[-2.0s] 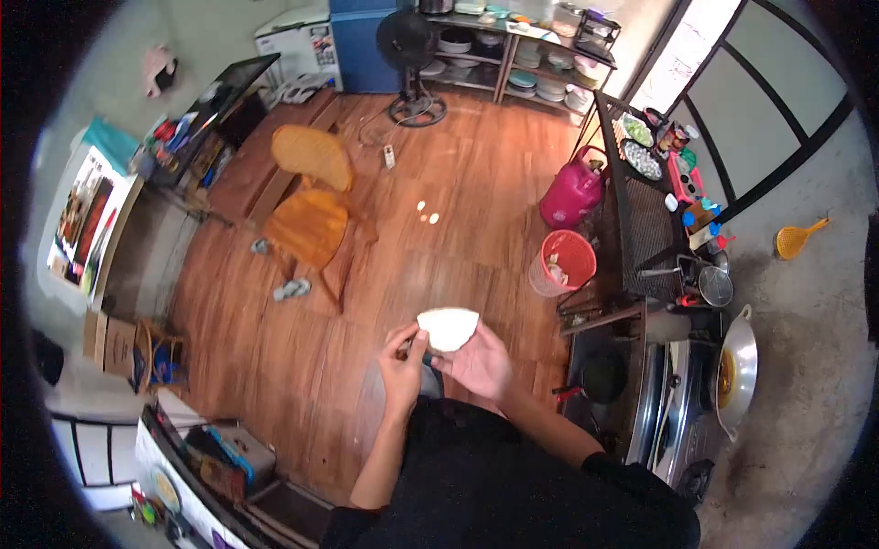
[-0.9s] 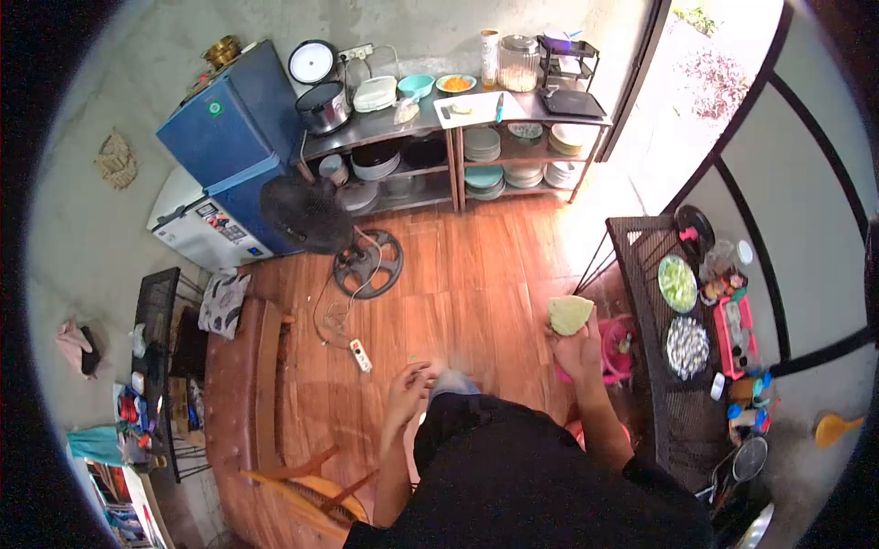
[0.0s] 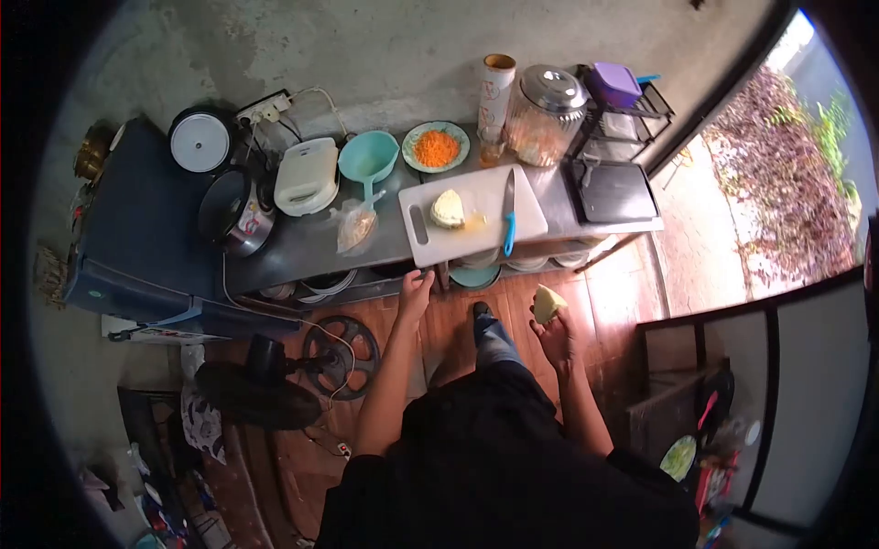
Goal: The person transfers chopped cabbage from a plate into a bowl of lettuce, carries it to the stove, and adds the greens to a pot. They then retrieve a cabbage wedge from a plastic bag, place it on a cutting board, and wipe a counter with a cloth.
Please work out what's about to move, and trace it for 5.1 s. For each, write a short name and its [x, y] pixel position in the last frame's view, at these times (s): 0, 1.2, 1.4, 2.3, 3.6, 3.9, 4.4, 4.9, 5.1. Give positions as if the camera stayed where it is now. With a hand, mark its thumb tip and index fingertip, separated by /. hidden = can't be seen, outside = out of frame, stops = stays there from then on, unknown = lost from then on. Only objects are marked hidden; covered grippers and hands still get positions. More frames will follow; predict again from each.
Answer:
small cabbage wedge: [547, 303] [499, 155] [473, 158] [406, 337] hidden hidden hidden hidden hidden
large cabbage wedge: [448, 209] [467, 201] [434, 219] [374, 508] outside outside outside hidden hidden
left hand: [432, 272]/[422, 271] [466, 219]/[454, 199] [444, 232]/[419, 225] [380, 526]/[369, 488] outside outside outside unknown
right hand: [560, 310]/[548, 295] [497, 190]/[503, 167] [473, 199]/[473, 173] [361, 481]/[345, 483] outside outside outside unknown

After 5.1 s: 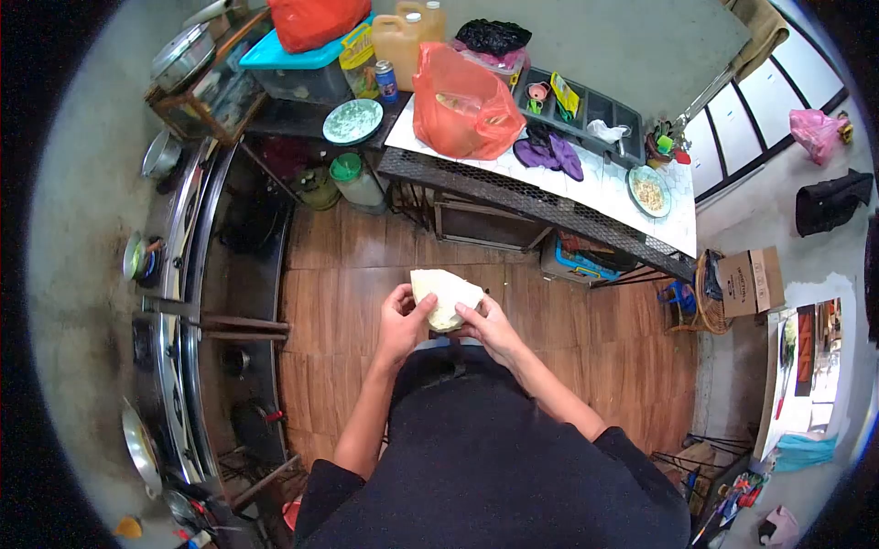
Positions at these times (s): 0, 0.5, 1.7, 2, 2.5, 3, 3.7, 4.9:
large cabbage wedge: [445, 298] [474, 122] [469, 107] [469, 104] [470, 105] [469, 110] hidden hidden
left hand: [431, 296]/[427, 287] [432, 123]/[418, 117] [436, 41]/[438, 41] [436, 42]/[438, 40] [441, 40]/[444, 38] [439, 46]/[441, 45] [429, 40]/[429, 38] [432, 50]/[433, 50]
right hand: [458, 305]/[455, 291] [478, 126]/[484, 122] [447, 93]/[441, 92] [448, 92]/[443, 90] [455, 95]/[450, 91] [471, 108]/[467, 105] [438, 92]/[436, 96] [440, 97]/[438, 97]

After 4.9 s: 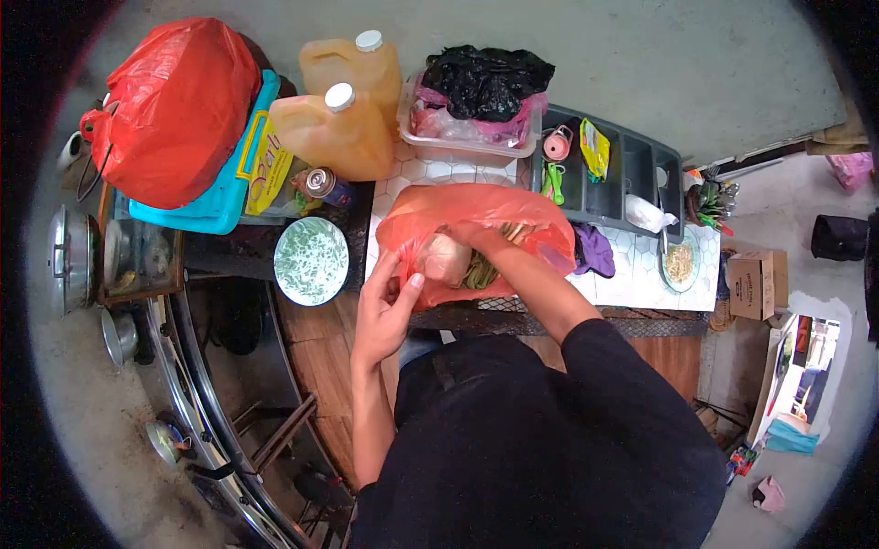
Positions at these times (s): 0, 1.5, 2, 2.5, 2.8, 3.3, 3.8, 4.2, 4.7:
translucent orange-red plastic bag of vegetables: [472, 243] [468, 234] [461, 241] [464, 241] [470, 244] [470, 249] [469, 256] [462, 249] [465, 266]
left hand: [419, 275]/[415, 248] [425, 260]/[422, 235] [433, 262]/[427, 246] [421, 259]/[418, 237] [422, 260]/[419, 234] [431, 268]/[429, 246] [421, 265]/[417, 235] [426, 255]/[421, 224] [427, 245]/[419, 214]
right hand: [427, 232]/[422, 220] [505, 237]/[483, 224] [513, 279]/[521, 275] [494, 259]/[487, 251] [494, 259]/[488, 253] [500, 270]/[493, 264] [483, 261]/[477, 251] [433, 213]/[436, 190] unknown

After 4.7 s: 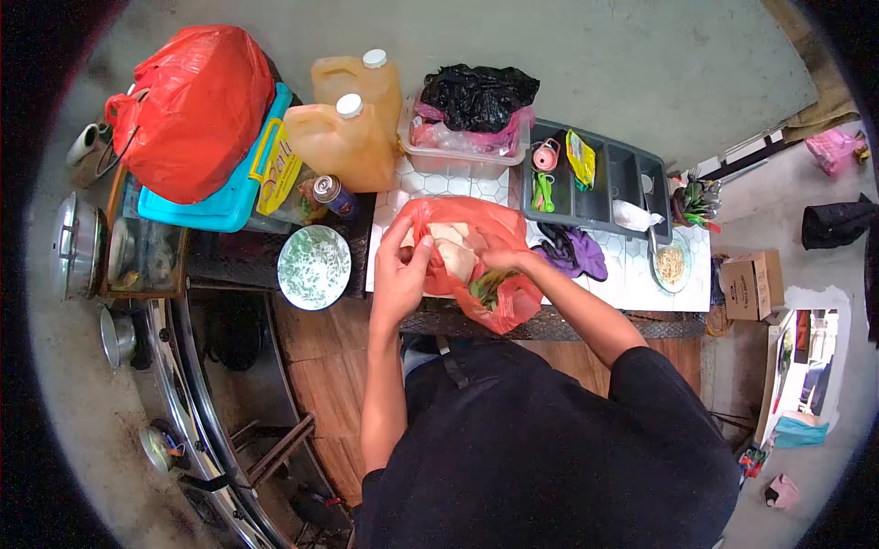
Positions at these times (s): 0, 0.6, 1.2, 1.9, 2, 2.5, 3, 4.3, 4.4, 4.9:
translucent orange-red plastic bag of vegetables: [464, 258] [460, 245] [483, 254] [464, 279] [463, 284] [473, 241] [485, 241] [510, 245] [506, 246] [501, 239]
left hand: [429, 239]/[421, 212] [427, 243]/[420, 219] [444, 238]/[435, 209] [444, 228]/[442, 214] [429, 221]/[429, 211] [372, 166]/[371, 167] [379, 193]/[394, 203] [472, 220]/[465, 224] [466, 219]/[460, 226] [434, 201]/[433, 208]

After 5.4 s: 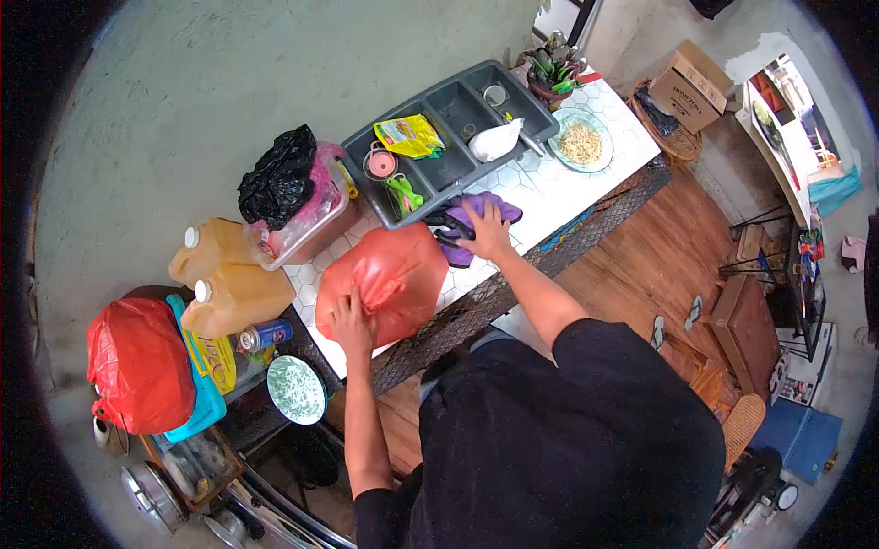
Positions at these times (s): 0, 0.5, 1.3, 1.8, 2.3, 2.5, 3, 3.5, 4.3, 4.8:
translucent orange-red plastic bag of vegetables: [382, 284] [351, 298] [318, 307] [322, 309] [332, 302] [333, 302] [337, 297] [336, 301] stops
purple cloth: [474, 225] [547, 213] [432, 237] [487, 254] [474, 246] [517, 249] [458, 265] [563, 303] [573, 284] [512, 235]
left hand: [369, 311]/[352, 284] [311, 313]/[305, 302] [289, 313]/[281, 309] [299, 318]/[293, 320] [329, 322]/[303, 321] [336, 337]/[297, 335] [348, 338]/[304, 334] [349, 353]/[306, 348] [360, 371]/[322, 364] [390, 362]/[360, 347]
right hand: [465, 235]/[468, 206] [549, 226]/[553, 212] [425, 261]/[429, 242] [502, 280]/[493, 270] [464, 277]/[449, 256] [517, 271]/[514, 260] [452, 295]/[444, 281] [531, 294]/[545, 286] [555, 274]/[567, 264] [483, 244]/[500, 223]

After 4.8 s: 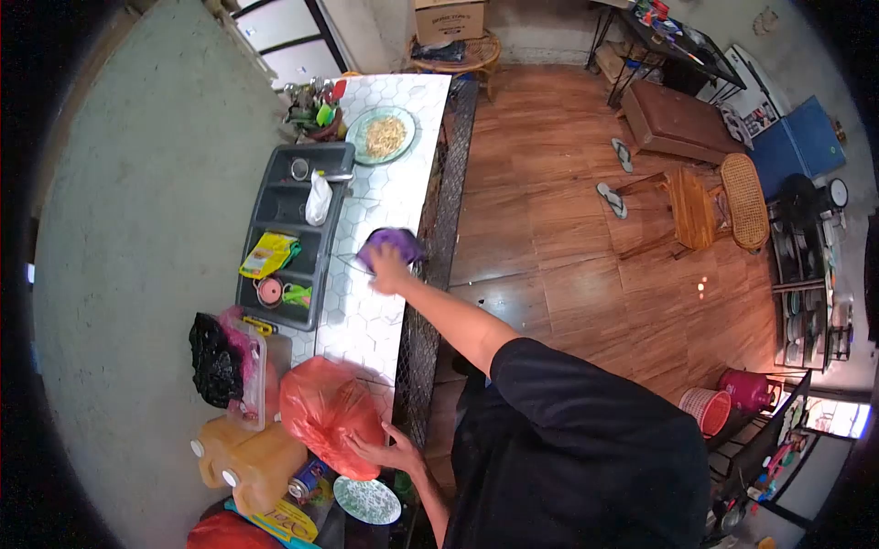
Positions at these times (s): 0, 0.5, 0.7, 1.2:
purple cloth: [390, 250] [368, 268] stops
left hand: [380, 422]/[349, 428] [480, 284]/[476, 286] [575, 215]/[569, 222] [651, 161]/[642, 162]
right hand: [377, 277]/[374, 251] [545, 277]/[543, 279] [627, 237]/[625, 244] [675, 180]/[673, 182]

